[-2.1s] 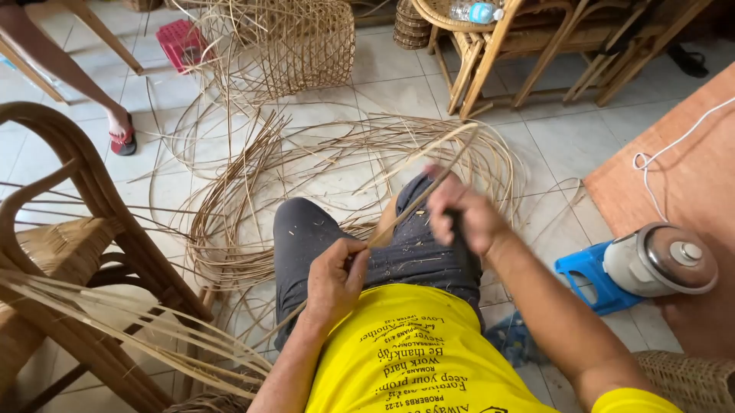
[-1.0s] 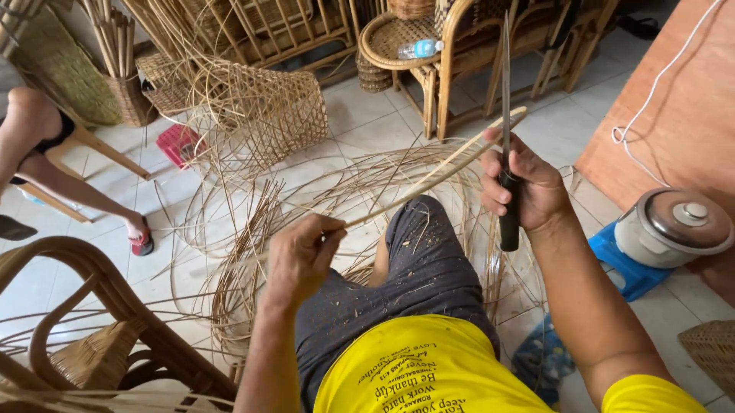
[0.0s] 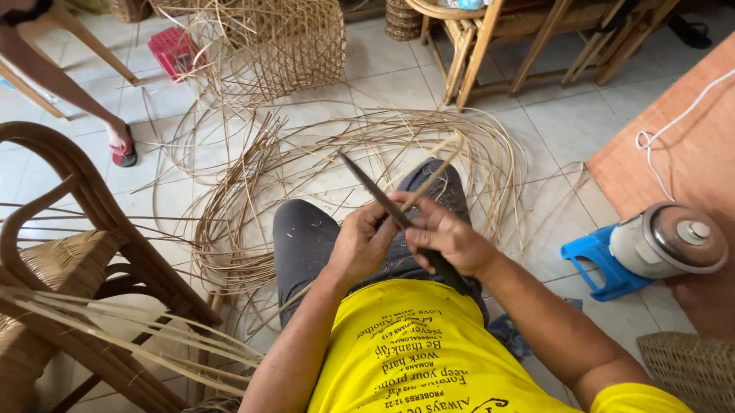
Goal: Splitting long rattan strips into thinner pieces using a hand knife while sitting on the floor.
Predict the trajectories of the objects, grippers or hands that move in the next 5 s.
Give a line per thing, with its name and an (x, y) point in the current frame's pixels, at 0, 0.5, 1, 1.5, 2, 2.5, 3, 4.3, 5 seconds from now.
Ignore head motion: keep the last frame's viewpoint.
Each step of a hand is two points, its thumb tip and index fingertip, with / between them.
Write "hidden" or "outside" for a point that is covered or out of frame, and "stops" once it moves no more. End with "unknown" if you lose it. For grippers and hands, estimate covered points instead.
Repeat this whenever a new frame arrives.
black-handled knife: (404, 223) (394, 222) (390, 217) (383, 226) (395, 216) (388, 231) (431, 211) (462, 149) (396, 221)
long rattan strip: (425, 187) (408, 194) (402, 197) (399, 203) (403, 203) (403, 197) (400, 200) (423, 191) (406, 167)
left hand: (405, 215)/(413, 221) (390, 229)/(397, 231) (383, 224)/(380, 222) (379, 229)/(384, 231) (374, 228)/(375, 228) (373, 226)/(375, 227) (373, 228)/(377, 228) (377, 234)/(379, 235) (373, 228)/(384, 219)
right hand: (410, 230)/(396, 197) (398, 234)/(384, 199) (394, 227)/(380, 210) (386, 236)/(374, 208) (397, 224)/(384, 203) (396, 240)/(377, 211) (423, 195)/(409, 169) (442, 156)/(444, 144) (394, 214)/(379, 201)

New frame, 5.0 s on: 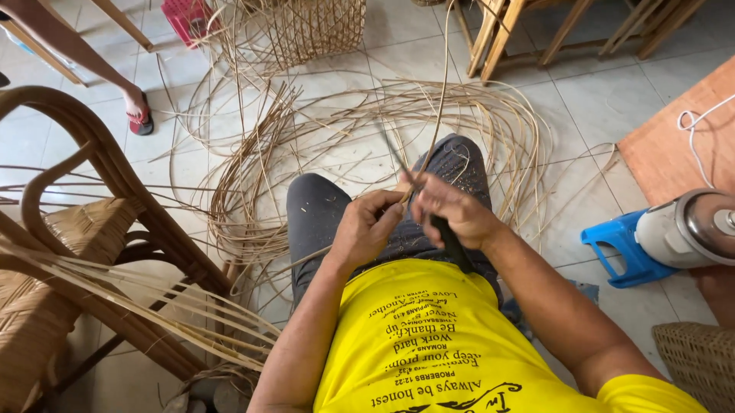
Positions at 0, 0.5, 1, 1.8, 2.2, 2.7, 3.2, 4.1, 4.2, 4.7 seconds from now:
black-handled knife: (420, 200) (429, 204) (415, 208) (471, 153) (438, 180) (421, 200) (410, 217) (409, 189) (412, 206) (393, 226)
long rattan strip: (434, 143) (425, 152) (407, 141) (433, 131) (439, 152) (429, 142) (409, 128) (419, 149) (417, 132) (410, 143)
left hand: (398, 206)/(409, 197) (385, 223)/(394, 220) (368, 237)/(378, 228) (378, 139)/(385, 140) (380, 189)/(381, 194) (388, 221)/(393, 235) (368, 244)/(379, 255) (360, 248)/(372, 250) (364, 240)/(374, 246) (359, 237)/(373, 244)
right hand: (420, 193)/(403, 179) (425, 194)/(404, 172) (410, 194)/(385, 168) (473, 142)/(460, 110) (436, 166)/(425, 149) (422, 198)/(403, 172) (403, 210)/(375, 180) (415, 197)/(394, 165) (407, 198)/(387, 170) (400, 226)/(373, 200)

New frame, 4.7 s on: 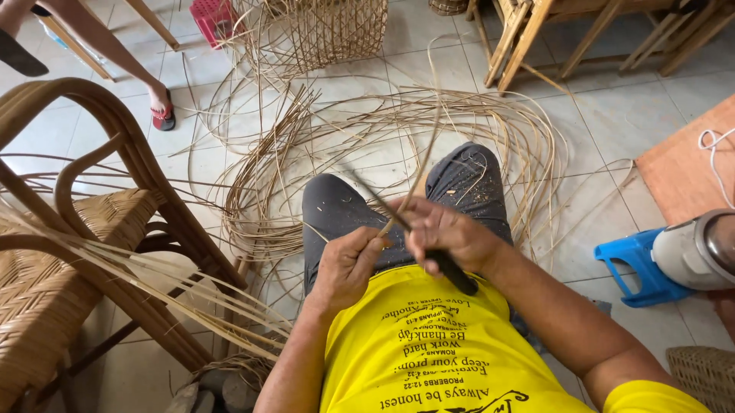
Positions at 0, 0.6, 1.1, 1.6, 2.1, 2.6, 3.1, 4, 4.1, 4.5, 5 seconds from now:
black-handled knife: (408, 229) (446, 186) (433, 170) (413, 227) (406, 213) (470, 154) (414, 204) (395, 217) (401, 217) (412, 226) (467, 177)
long rattan strip: (428, 149) (447, 123) (443, 124) (424, 135) (453, 125) (509, 104) (479, 129) (436, 143) (450, 145) (447, 139) (460, 131)
left hand: (375, 239)/(388, 246) (382, 239)/(395, 242) (369, 236)/(385, 239) (376, 228)/(381, 230) (373, 234)/(385, 237) (391, 181)/(391, 184) (407, 197)/(421, 204) (392, 222)/(401, 226) (392, 227)/(396, 229) (384, 233)/(399, 234) (381, 241)/(396, 244)
right hand: (415, 230)/(390, 204) (444, 174)/(419, 147) (436, 172)/(415, 146) (411, 219)/(382, 191) (416, 215)/(391, 189) (473, 151)/(454, 123) (420, 208)/(408, 178) (400, 228)/(384, 193) (404, 221)/(386, 189) (414, 223)/(391, 199) (458, 162)/(442, 131)

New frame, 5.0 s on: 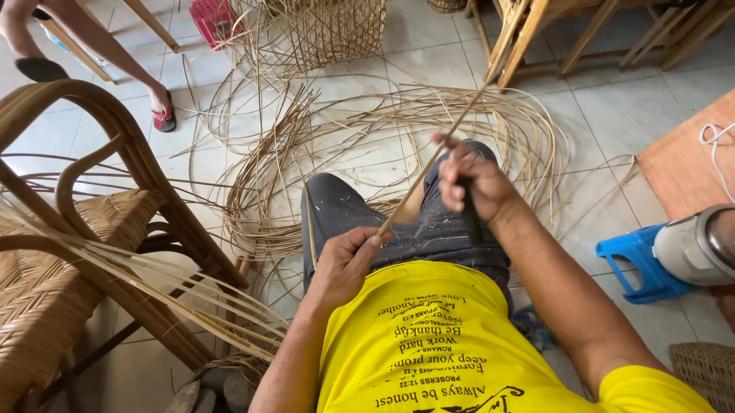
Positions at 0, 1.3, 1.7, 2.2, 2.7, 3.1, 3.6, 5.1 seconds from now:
black-handled knife: (462, 174) (446, 169) (417, 195) (497, 165) (466, 216) (423, 183) (408, 201) (413, 187)
long rattan strip: (454, 128) (461, 117) (462, 121) (434, 101) (412, 103) (444, 130) (448, 125) (432, 124)
left hand: (376, 239)/(391, 242) (371, 241)/(386, 242) (379, 225)/(379, 206) (362, 221)/(371, 214) (353, 218)/(371, 195) (367, 223)/(383, 210) (379, 226)/(393, 217) (377, 227)/(385, 215)
right hand: (452, 159)/(436, 129) (447, 162)/(428, 141) (400, 214)/(396, 210) (484, 146)/(479, 137) (475, 198)/(449, 186) (427, 188)/(409, 162) (418, 211)/(400, 179) (418, 192)/(410, 172)

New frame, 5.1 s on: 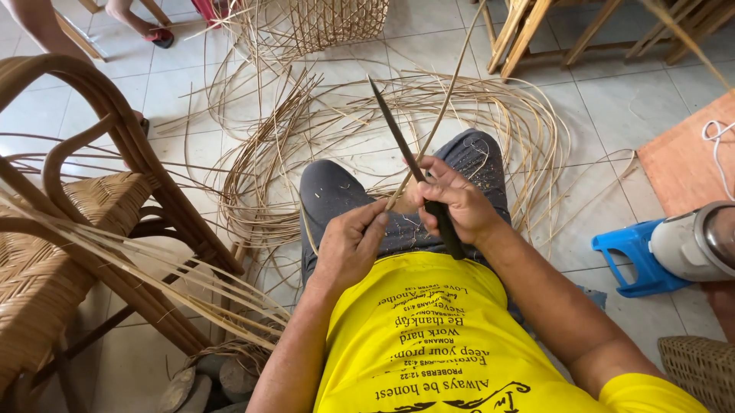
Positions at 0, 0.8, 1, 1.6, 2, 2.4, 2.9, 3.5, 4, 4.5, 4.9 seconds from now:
black-handled knife: (419, 178) (395, 185) (379, 182) (350, 145) (364, 132) (372, 129) (392, 137) (398, 216) (429, 223) (425, 220) (444, 220)
long rattan strip: (442, 112) (438, 33) (435, 24) outside outside outside outside (432, 2) (453, 59) (490, 107) (475, 114)
left hand: (381, 218)/(390, 205) (381, 158)/(384, 167) (358, 130)/(375, 157) (331, 109)/(349, 121) (348, 98)/(366, 110) (363, 102)/(377, 114) (380, 111)/(394, 122) (378, 176)/(397, 183) (380, 229)/(383, 196) (373, 250)/(377, 258) (364, 241)/(384, 243)
right hand: (424, 182)/(416, 162) (401, 192)/(391, 185) (401, 178)/(386, 173) (491, 177)/(491, 163) (494, 284)/(493, 279) (481, 272)/(482, 269) (498, 270)/(497, 268) (449, 195)/(433, 179) (414, 211)/(390, 178) (427, 197)/(398, 205) (440, 195)/(409, 167)

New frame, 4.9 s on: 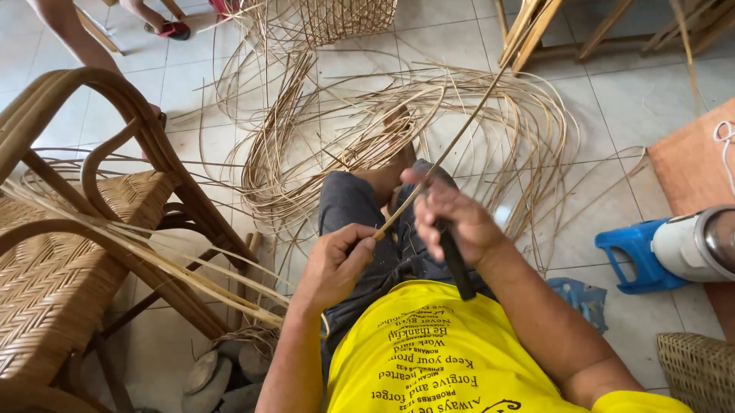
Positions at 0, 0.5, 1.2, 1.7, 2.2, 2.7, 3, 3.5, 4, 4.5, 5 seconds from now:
black-handled knife: (436, 218) (406, 254) (411, 256) (419, 234) (419, 216) (447, 191) (427, 225) (444, 201) (449, 197) (446, 189) (415, 232)
long rattan strip: (465, 126) (451, 118) (453, 140) (432, 117) (455, 118) (471, 119) (453, 116) (467, 119) (469, 124) (457, 130) (444, 125)
left hand: (366, 236)/(384, 237) (373, 244)/(383, 244) (375, 253)/(387, 251) (364, 256)/(377, 253) (357, 249)/(368, 233) (365, 249)/(383, 240) (367, 253)/(384, 246) (364, 253)/(382, 250) (367, 262)/(383, 254) (361, 257)/(378, 252) (362, 244)/(380, 239)
right hand: (433, 196)/(407, 170) (406, 246)/(378, 216) (406, 243)/(383, 221) (412, 220)/(398, 196) (414, 200)/(397, 179) (442, 174)/(429, 149) (415, 213)/(394, 191) (440, 188)/(425, 160) (441, 186)/(428, 160) (444, 176)/(429, 159) (415, 211)/(380, 199)

